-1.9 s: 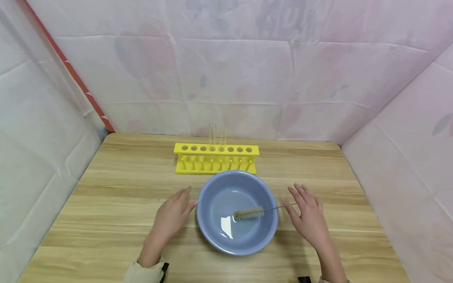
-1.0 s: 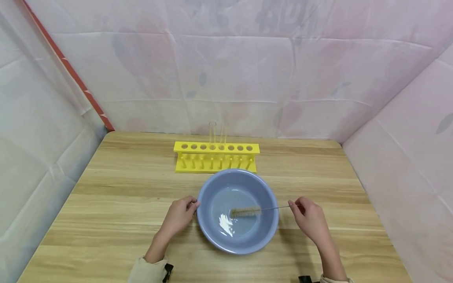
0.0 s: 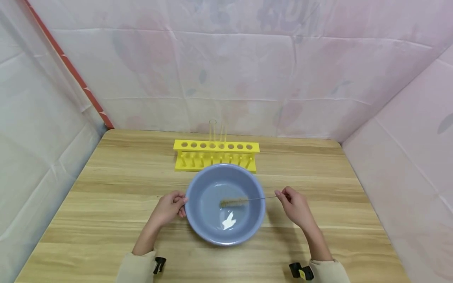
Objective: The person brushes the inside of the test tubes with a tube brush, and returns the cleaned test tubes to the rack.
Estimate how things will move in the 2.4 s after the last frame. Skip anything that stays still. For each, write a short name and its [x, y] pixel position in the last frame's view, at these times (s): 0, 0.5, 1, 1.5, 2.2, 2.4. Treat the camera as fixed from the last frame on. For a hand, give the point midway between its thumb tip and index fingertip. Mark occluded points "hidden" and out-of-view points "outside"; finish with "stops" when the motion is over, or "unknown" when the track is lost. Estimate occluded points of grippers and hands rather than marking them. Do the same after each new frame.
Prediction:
left hand: [193, 201] [188, 199] [188, 199] [184, 186] [198, 158] [204, 149]

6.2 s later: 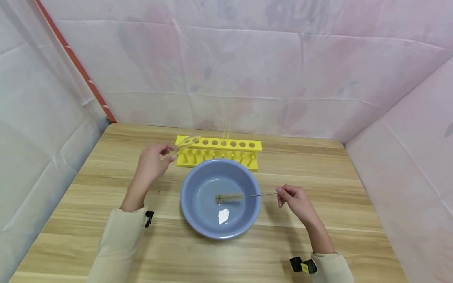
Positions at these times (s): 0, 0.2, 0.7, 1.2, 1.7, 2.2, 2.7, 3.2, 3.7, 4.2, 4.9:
wire-handled tube brush: [246, 197] [247, 197] [251, 192] [255, 184] [255, 181] [253, 181] [250, 183] stops
clear glass test tube: [178, 149] [176, 161] [173, 172] [175, 181] [179, 182] [180, 182] [182, 184] stops
left hand: [179, 154] [176, 164] [174, 176] [177, 184] [182, 185] [184, 185] [188, 187] [187, 188] [189, 187] stops
right hand: [285, 196] [286, 195] [293, 191] [300, 185] [299, 182] [297, 181] stops

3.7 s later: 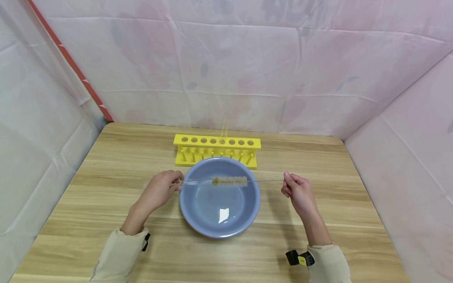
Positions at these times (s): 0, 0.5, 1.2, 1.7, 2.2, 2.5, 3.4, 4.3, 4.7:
wire-handled tube brush: [248, 181] [250, 183] [248, 182] [243, 182] [242, 182] [244, 182] [234, 173] [209, 178] [210, 176]
clear glass test tube: [181, 183] [181, 184] [181, 185] [184, 183] [183, 183] [184, 183] [192, 175] [205, 180] [205, 179]
left hand: [188, 187] [189, 189] [189, 189] [194, 187] [192, 186] [194, 186] [203, 178] [217, 185] [216, 183]
right hand: [294, 180] [295, 181] [294, 179] [288, 180] [286, 184] [291, 184] [281, 174] [253, 179] [255, 177]

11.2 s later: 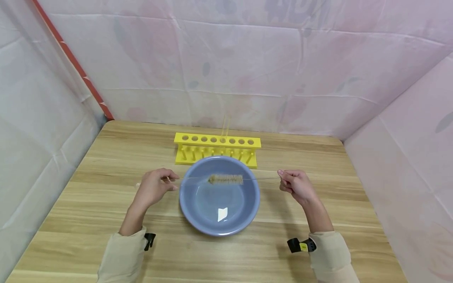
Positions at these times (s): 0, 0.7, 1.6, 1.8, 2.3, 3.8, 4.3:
wire-handled tube brush: [244, 179] [237, 177] [216, 176] [207, 176] stops
clear glass test tube: [176, 182] [182, 181] [195, 178] [200, 178] stops
left hand: [182, 185] [190, 184] [204, 182] [209, 182] [212, 183] [206, 184] [207, 182]
right hand: [293, 179] [283, 177] [259, 175] [250, 178] [247, 177] [246, 175] [250, 176]

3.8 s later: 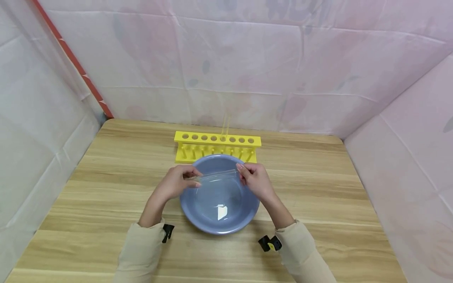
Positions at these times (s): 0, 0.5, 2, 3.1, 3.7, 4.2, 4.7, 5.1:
wire-handled tube brush: [203, 177] [206, 177] [212, 175] [218, 174] [223, 175] [226, 176] [230, 176] [233, 176]
clear glass test tube: [199, 179] [199, 179] [197, 178] [193, 178] [190, 180] [189, 180] stops
left hand: [206, 183] [207, 181] [203, 182] [199, 182] [197, 185] stops
right hand: [246, 174] [250, 175] [259, 171] [265, 172] [268, 173] [273, 173] [275, 174] [280, 173]

